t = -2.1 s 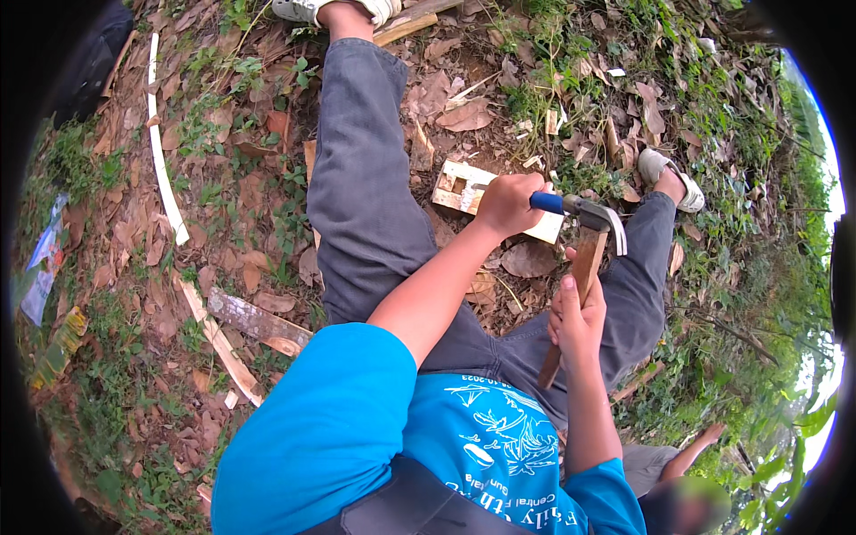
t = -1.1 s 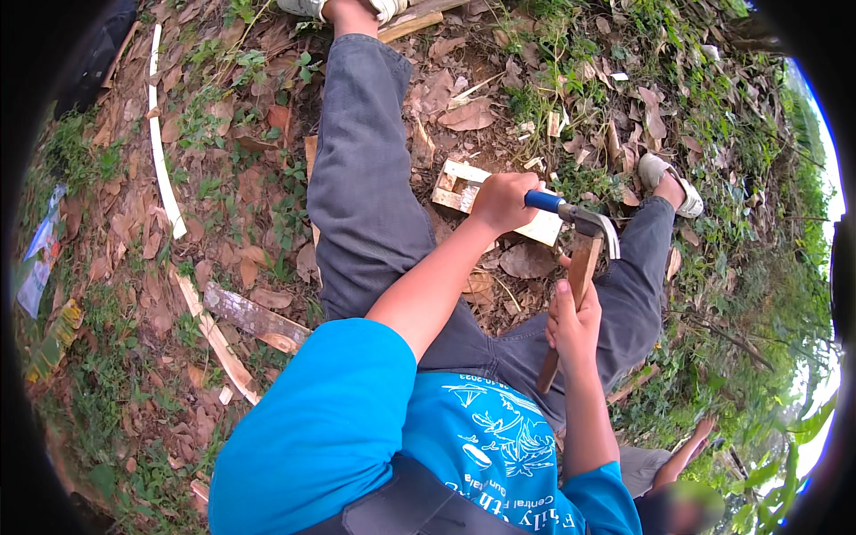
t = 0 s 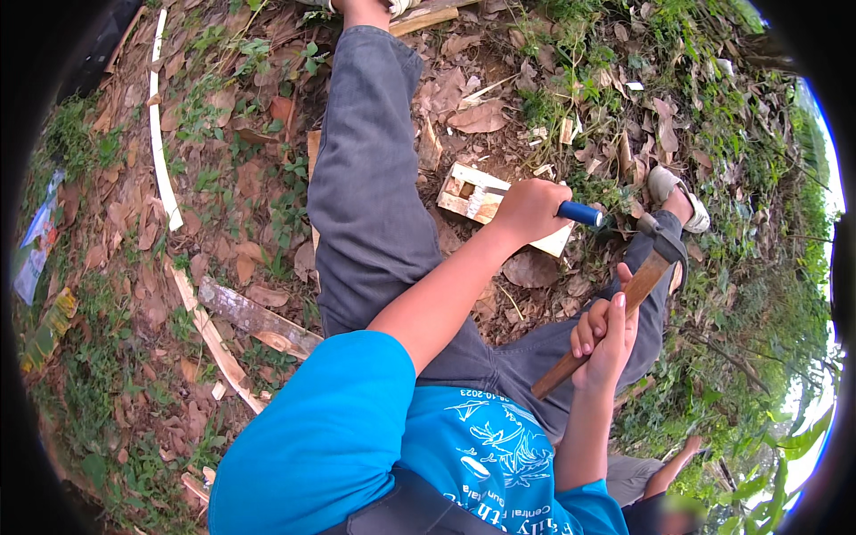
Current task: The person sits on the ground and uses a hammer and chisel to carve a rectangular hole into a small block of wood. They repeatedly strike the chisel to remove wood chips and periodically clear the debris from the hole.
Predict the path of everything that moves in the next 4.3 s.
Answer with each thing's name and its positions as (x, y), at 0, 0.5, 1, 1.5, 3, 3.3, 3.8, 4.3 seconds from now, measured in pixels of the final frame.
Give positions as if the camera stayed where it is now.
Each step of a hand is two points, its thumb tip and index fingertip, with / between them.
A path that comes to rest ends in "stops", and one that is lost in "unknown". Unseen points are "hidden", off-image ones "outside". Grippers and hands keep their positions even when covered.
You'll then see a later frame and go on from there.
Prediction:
claw hammer with wooden handle: (631, 294) (628, 293) (626, 292) (623, 292) (605, 282) (645, 305) (666, 310) (671, 317)
left hand: (568, 212)/(558, 209) (584, 210)/(562, 212) (579, 201)/(564, 205) (572, 204)/(567, 201) (572, 191)/(555, 196) (569, 198)/(555, 201) (574, 213)/(568, 211) (562, 199)/(552, 198)
right hand: (623, 294)/(621, 267) (618, 293)/(615, 267) (616, 292)/(613, 266) (614, 290)/(611, 266) (591, 284)/(588, 262) (638, 296)/(642, 266) (668, 308)/(668, 275) (677, 309)/(673, 273)

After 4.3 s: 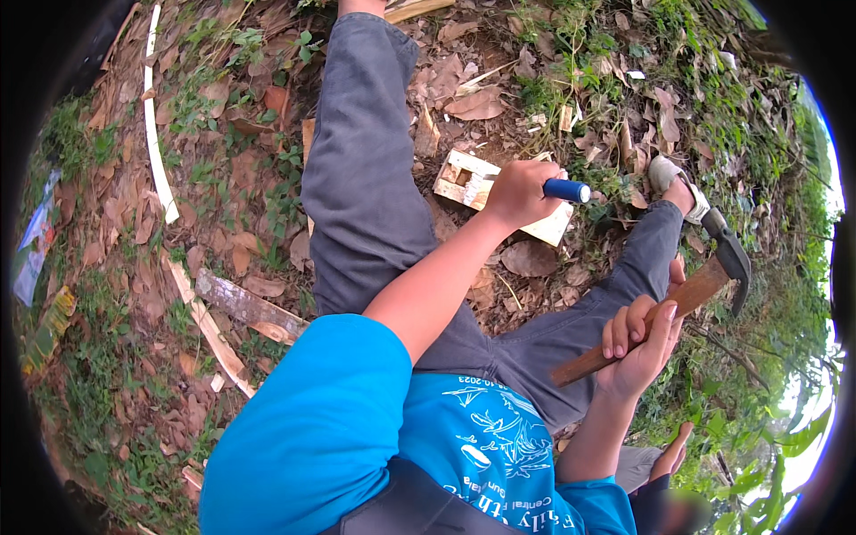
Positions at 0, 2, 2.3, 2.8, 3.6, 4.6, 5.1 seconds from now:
claw hammer with wooden handle: (671, 309) (620, 263) (619, 271) (683, 332) (639, 288) (647, 323) (602, 361)
chisel with blue handle: (539, 186) (529, 180) (534, 185) (540, 189) (538, 192) (530, 198) (513, 275)
left hand: (561, 187)/(551, 186) (558, 176)/(540, 182) (562, 179)/(543, 183) (563, 192)/(552, 192) (559, 191)/(549, 189) (541, 213)/(538, 206) (524, 293)/(515, 282)
right hand: (678, 301)/(675, 264) (604, 266)/(610, 235) (604, 281)/(615, 247) (651, 305)/(662, 266) (621, 287)/(626, 262) (638, 317)/(628, 300) (588, 362)/(584, 349)

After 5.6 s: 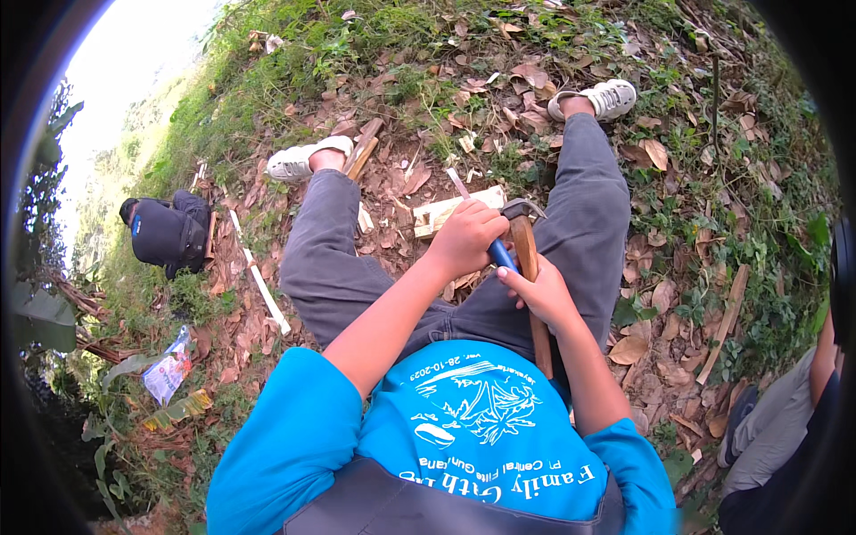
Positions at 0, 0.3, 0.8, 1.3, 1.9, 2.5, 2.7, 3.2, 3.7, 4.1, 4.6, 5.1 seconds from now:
claw hammer with wooden handle: (530, 267) (536, 262) (549, 254) (546, 257) (542, 261) (540, 259) (543, 259) (540, 256) (499, 243) (512, 241) stops
chisel with blue handle: (484, 230) (494, 253) (511, 245) (510, 246) (508, 244) (507, 246) (509, 245) (512, 240) (479, 253) (403, 190) (421, 196) (419, 195)
pale wood block with rectangular hole: (459, 211) (461, 212) (470, 224) (462, 224) (462, 217) (444, 220) (449, 220) (449, 226) stops
left hand: (506, 246)/(497, 232) (454, 250)/(432, 229) (429, 226)/(431, 212) (413, 198)/(401, 184) (460, 232)/(449, 195) (440, 236)/(407, 213) (435, 247)/(427, 201) (430, 256)/(424, 215) (479, 262)/(487, 234) (419, 188)/(416, 189) (435, 191)/(430, 192) (433, 191)/(429, 192)
right hand: (499, 270)/(511, 265) (510, 267)/(520, 267) (524, 262)/(534, 265) (523, 263)/(532, 266) (518, 265)/(526, 267) (519, 263)/(526, 265) (521, 262)/(528, 265) (523, 257)/(524, 258) (479, 232)/(482, 241) (498, 220)/(501, 235) stops

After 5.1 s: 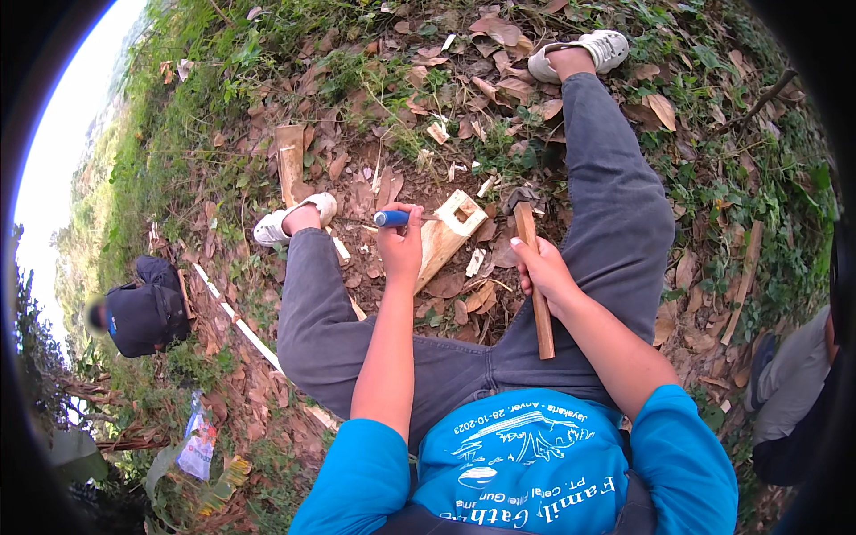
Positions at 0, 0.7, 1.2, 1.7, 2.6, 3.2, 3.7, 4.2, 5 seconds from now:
claw hammer with wooden handle: (532, 258) (531, 258) (530, 257) (518, 257) (401, 236) (367, 251) (354, 242) (409, 237) (446, 234)
chisel with blue handle: (400, 218) (403, 219) (405, 220) (398, 217) (425, 201) (418, 211) (426, 208) (425, 206) (418, 224)
left hand: (416, 210)/(410, 210) (419, 209)/(414, 210) (421, 212)/(416, 211) (412, 210)/(408, 211) (443, 202)/(429, 203) (436, 207)/(426, 209) (438, 207)/(428, 208) (438, 205)/(430, 205) (433, 215)/(426, 211)
right hand: (514, 239)/(517, 251) (512, 241)/(519, 253) (511, 241)/(516, 252) (496, 247)/(499, 255) (402, 251)/(387, 214) (373, 273)/(355, 239) (357, 279)/(331, 241) (413, 249)/(395, 225) (455, 239)/(445, 220)

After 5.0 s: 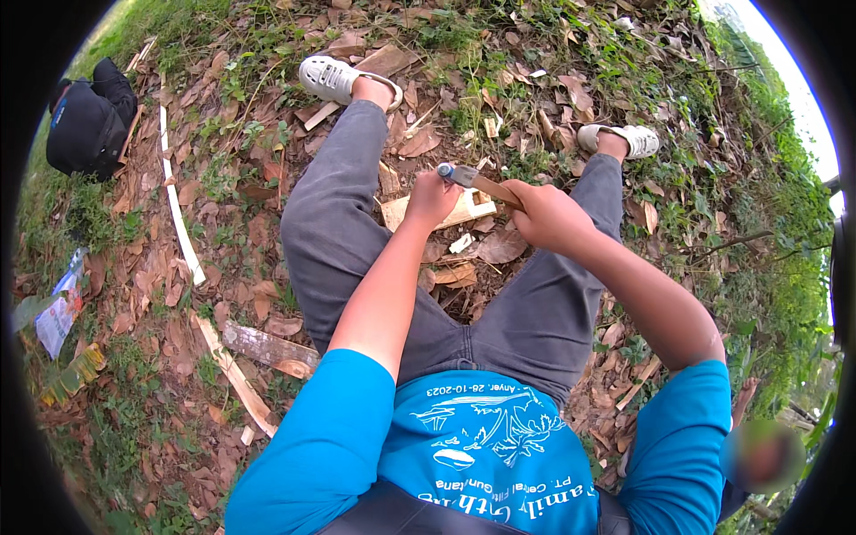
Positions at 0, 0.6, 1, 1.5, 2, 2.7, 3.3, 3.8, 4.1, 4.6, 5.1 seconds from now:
claw hammer with wooden handle: (504, 195) (484, 135) (478, 144) (475, 174) (486, 173) (569, 255) (565, 254) (530, 190) (531, 165) (503, 161) (485, 168)
chisel with blue handle: (445, 179) (449, 173) (450, 171) (455, 175) (451, 182) (453, 173) (458, 173) (458, 170) (464, 174) (456, 177) (447, 176)
right hand: (513, 203)/(509, 185) (477, 160)/(471, 131) (467, 171)/(461, 148) (470, 189)/(467, 169) (491, 188)/(487, 172) (563, 241)/(553, 235) (557, 237)/(549, 233) (527, 200)/(527, 186) (522, 181)/(520, 162) (504, 183)/(506, 172) (482, 188)/(481, 171)

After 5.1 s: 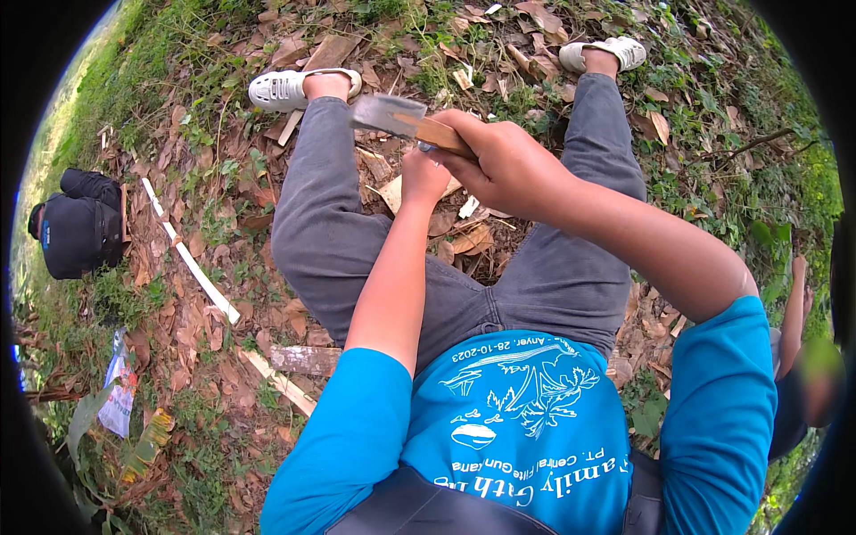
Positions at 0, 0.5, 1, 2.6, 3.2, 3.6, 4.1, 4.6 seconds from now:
claw hammer with wooden handle: (448, 138) (427, 147) (535, 106) (574, 171) (530, 109) (512, 141) (479, 152) (537, 218)
chisel with blue handle: (428, 150) (435, 150) (442, 150) (448, 147) (456, 145) (450, 151) (421, 153) (444, 161)
left hand: (454, 151)/(451, 144) (446, 152)/(440, 144) (454, 150)/(449, 145) (467, 145)/(457, 144) (471, 147)/(461, 143) (464, 153)/(458, 144) (444, 153)/(442, 146) (451, 161)/(450, 154)
right hand: (451, 160)/(446, 142) (441, 172)/(438, 151) (513, 110)/(505, 106) (565, 165)/(558, 162) (517, 140)/(514, 106) (496, 162)/(491, 130) (484, 179)/(483, 162) (517, 222)/(517, 201)

